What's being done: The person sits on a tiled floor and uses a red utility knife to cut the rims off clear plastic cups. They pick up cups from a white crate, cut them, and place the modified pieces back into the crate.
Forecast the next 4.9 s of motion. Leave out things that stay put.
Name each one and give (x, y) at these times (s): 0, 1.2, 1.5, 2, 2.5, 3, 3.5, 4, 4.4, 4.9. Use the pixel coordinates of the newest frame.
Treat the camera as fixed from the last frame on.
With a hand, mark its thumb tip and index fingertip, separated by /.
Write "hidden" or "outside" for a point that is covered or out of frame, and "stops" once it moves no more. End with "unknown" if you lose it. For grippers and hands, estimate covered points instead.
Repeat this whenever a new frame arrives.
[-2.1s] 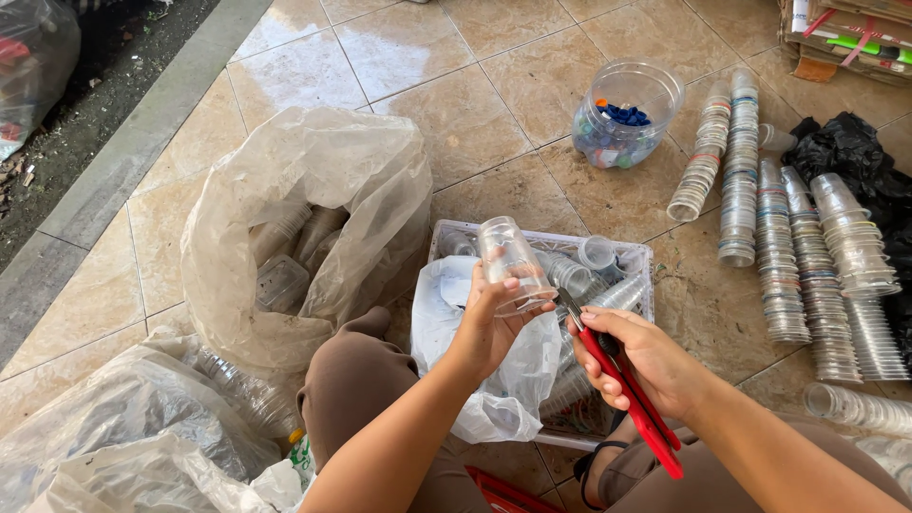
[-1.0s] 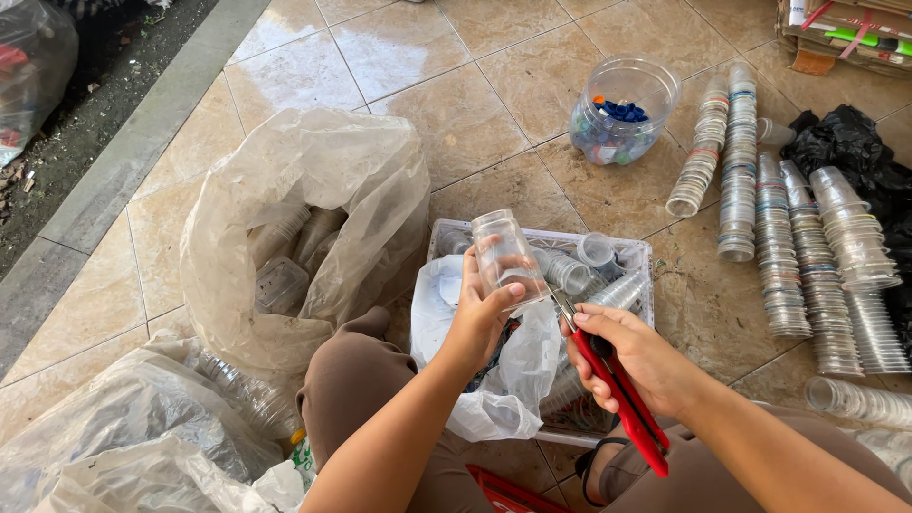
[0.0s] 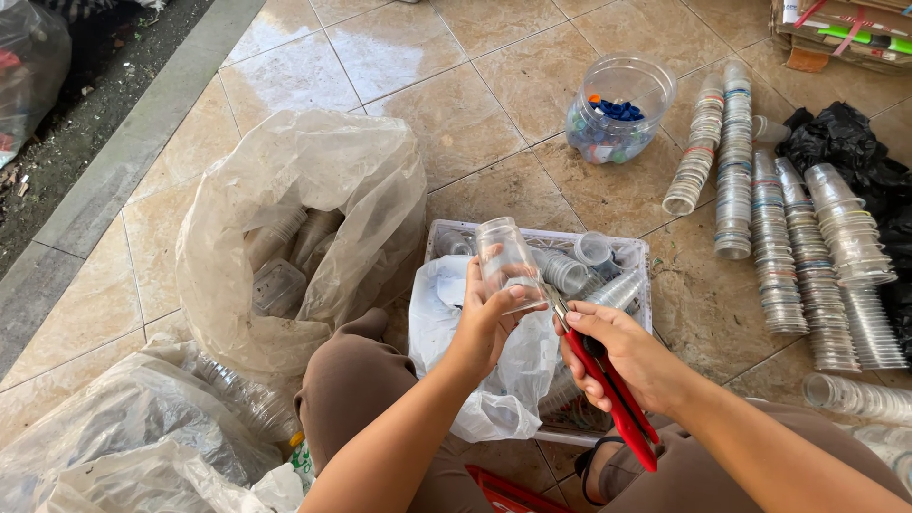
left hand: (517, 288)/(497, 248) (526, 289)/(494, 247) (525, 287)/(493, 248) (520, 281)/(491, 251) (524, 282)/(491, 258) (532, 282)/(492, 258) (528, 278)/(484, 256) (500, 269)/(498, 261) stops

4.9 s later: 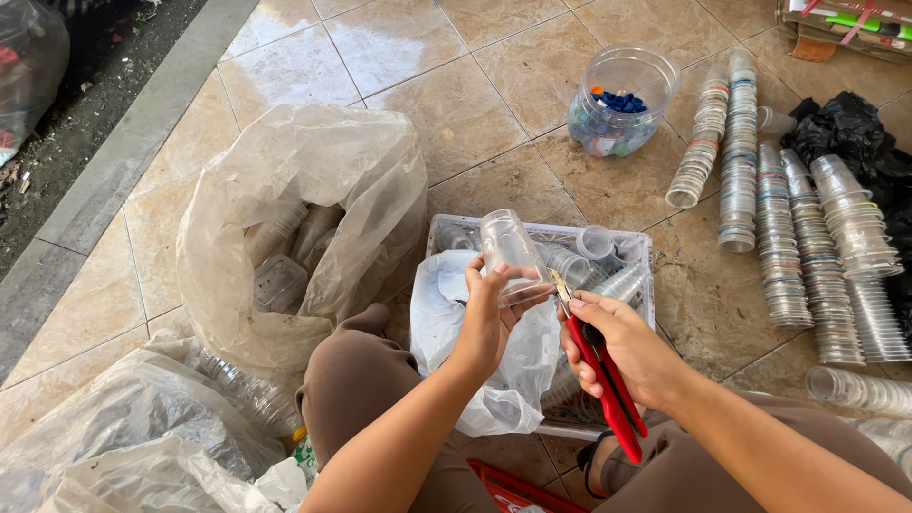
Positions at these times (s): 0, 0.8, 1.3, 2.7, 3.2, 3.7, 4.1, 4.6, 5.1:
red utility knife: (596, 358) (595, 360) (594, 361) (589, 365) (598, 329) (578, 321) (527, 305) (532, 298) (549, 322)
clear plastic cup: (514, 256) (511, 258) (514, 262) (515, 265) (526, 268) (508, 276) (469, 271) (464, 269) (475, 278)
left hand: (496, 262)/(489, 251) (496, 263)/(475, 250) (497, 269)/(481, 254) (511, 277)/(480, 257) (510, 268)/(494, 255) (507, 288)/(471, 256) (460, 281)/(433, 264) (449, 279)/(433, 261) (455, 282)/(450, 273)
right hand: (574, 299)/(561, 306) (570, 303)/(554, 306) (570, 302)/(553, 302) (567, 312)/(549, 319) (564, 323)/(562, 296) (549, 316)/(552, 320) (504, 314)/(520, 316) (511, 317)/(513, 313) (513, 316)/(527, 306)

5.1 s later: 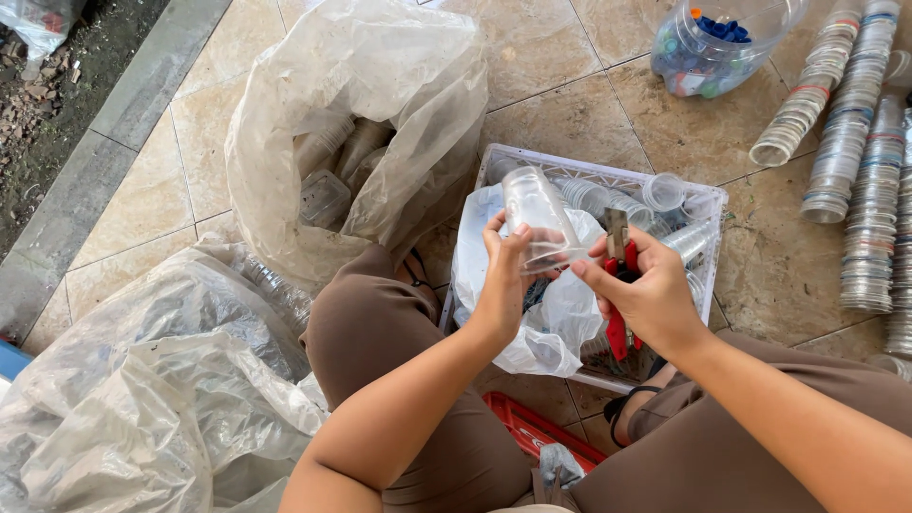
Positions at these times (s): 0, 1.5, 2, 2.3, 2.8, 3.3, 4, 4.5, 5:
red utility knife: (620, 278) (650, 268) (654, 259) (652, 266) (649, 278) (652, 274) (722, 266) outside outside
clear plastic cup: (539, 219) (566, 236) (552, 225) (520, 212) (514, 213) (556, 234) (640, 281) outside outside
left hand: (519, 221)/(509, 211) (549, 235)/(535, 233) (563, 233)/(515, 228) (527, 215)/(492, 219) (509, 207)/(496, 221) (517, 211)/(540, 229) (626, 312)/(635, 249) (596, 273)/(582, 281) (646, 280)/(647, 223)
right hand: (579, 266)/(596, 257) (609, 256)/(617, 270) (623, 252)/(624, 260) (620, 256)/(617, 255) (613, 247)/(610, 241) (614, 247)/(617, 235) (663, 290)/(674, 257) outside outside

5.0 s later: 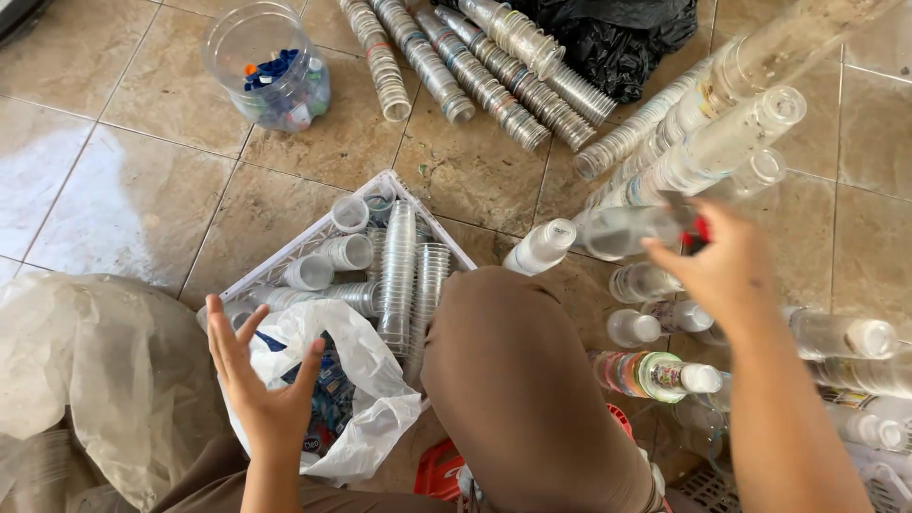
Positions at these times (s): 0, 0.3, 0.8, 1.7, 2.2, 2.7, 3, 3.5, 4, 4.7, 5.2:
red utility knife: (693, 232) (597, 218) (610, 177) (369, 266) (367, 271) (372, 267) (371, 266) (373, 262) (364, 255) (372, 227) (357, 265)
clear plastic cup: (627, 232) (565, 232) (552, 232) (552, 232) (552, 232) (552, 232) (552, 232) hidden hidden hidden hidden
clear plastic cup: hidden hidden hidden hidden hidden (422, 343) (421, 346) (433, 298) (345, 290) (342, 271) (360, 304)
left hand: (312, 346)/(240, 331) (293, 338)/(204, 316) (308, 346)/(303, 369) (411, 338)/(405, 341) (417, 328)/(409, 337) (428, 320)/(425, 328) (425, 325)/(425, 336) (456, 301)/(455, 314) (374, 293)/(373, 302) (334, 313)/(295, 309) (310, 295)/(364, 276)
right hand: (651, 248)/(683, 197) (585, 238)/(594, 208) (571, 191)/(589, 160) (368, 283)/(369, 256) (363, 287)/(370, 265) (366, 281)/(368, 260) (366, 281)/(368, 257) (365, 281)/(372, 258) (354, 283)/(371, 265) (352, 245)/(362, 241) (352, 287)/(354, 284)

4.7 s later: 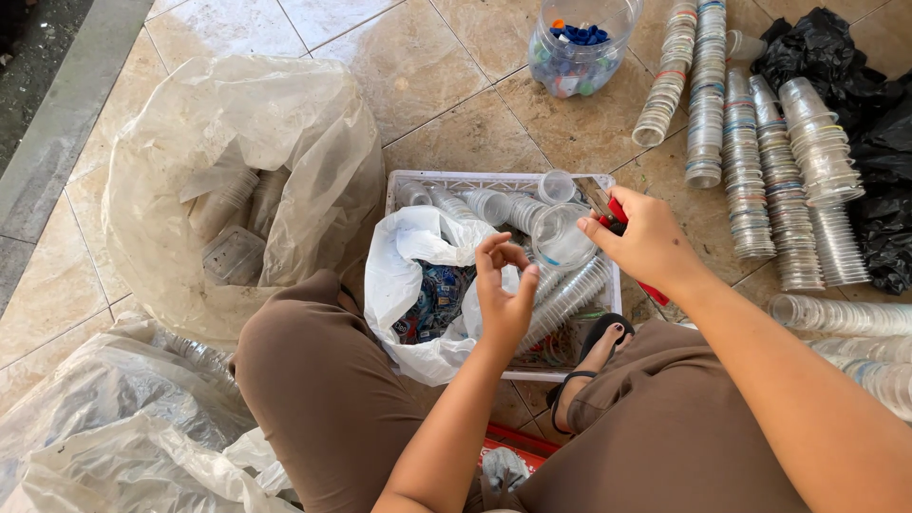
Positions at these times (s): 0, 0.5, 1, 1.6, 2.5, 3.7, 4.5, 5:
red utility knife: (618, 222) (588, 243) (584, 251) (574, 278) (562, 285) (571, 315) (582, 328) (590, 335)
clear plastic cup: (561, 238) (550, 272) (549, 279) (498, 265) (496, 266) (491, 263) (495, 264) (501, 263)
left hand: (534, 264)/(511, 238) (514, 236)/(556, 253) (527, 252)/(544, 254) (467, 238)/(499, 238) (476, 244)/(499, 235) (466, 248)/(496, 236) (466, 249)/(501, 239) (468, 250)/(502, 242)
right hand: (589, 224)/(597, 226) (569, 256)/(571, 255) (558, 261)/(569, 252) (561, 274)/(556, 267) (539, 272)/(557, 287) (540, 288)/(548, 315) (543, 300)/(551, 327) (544, 301)/(550, 330)

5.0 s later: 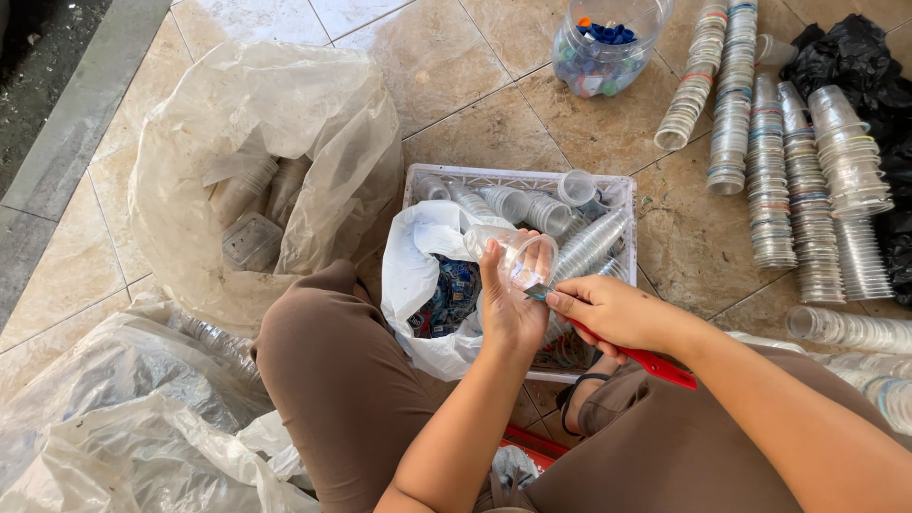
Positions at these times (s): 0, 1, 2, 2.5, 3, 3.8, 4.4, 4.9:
red utility knife: (606, 333) (537, 337) (500, 316) (512, 311) (522, 274) (538, 337) stops
clear plastic cup: (519, 258) (436, 265) (416, 271) (362, 274) (439, 261) stops
left hand: (488, 243)/(520, 236) (412, 254)/(431, 246) (397, 256)/(412, 253) (340, 266)/(354, 260) (405, 246)/(447, 239) (418, 249)/(442, 228) (413, 247)/(436, 236) (421, 250)/(440, 233)
right hand: (560, 298)/(565, 327) (486, 295)/(498, 321) (463, 316)/(463, 313) (473, 306)/(465, 289) (488, 260)/(484, 241) (515, 295)/(494, 309) (512, 297)/(490, 306) (511, 300)/(488, 301)

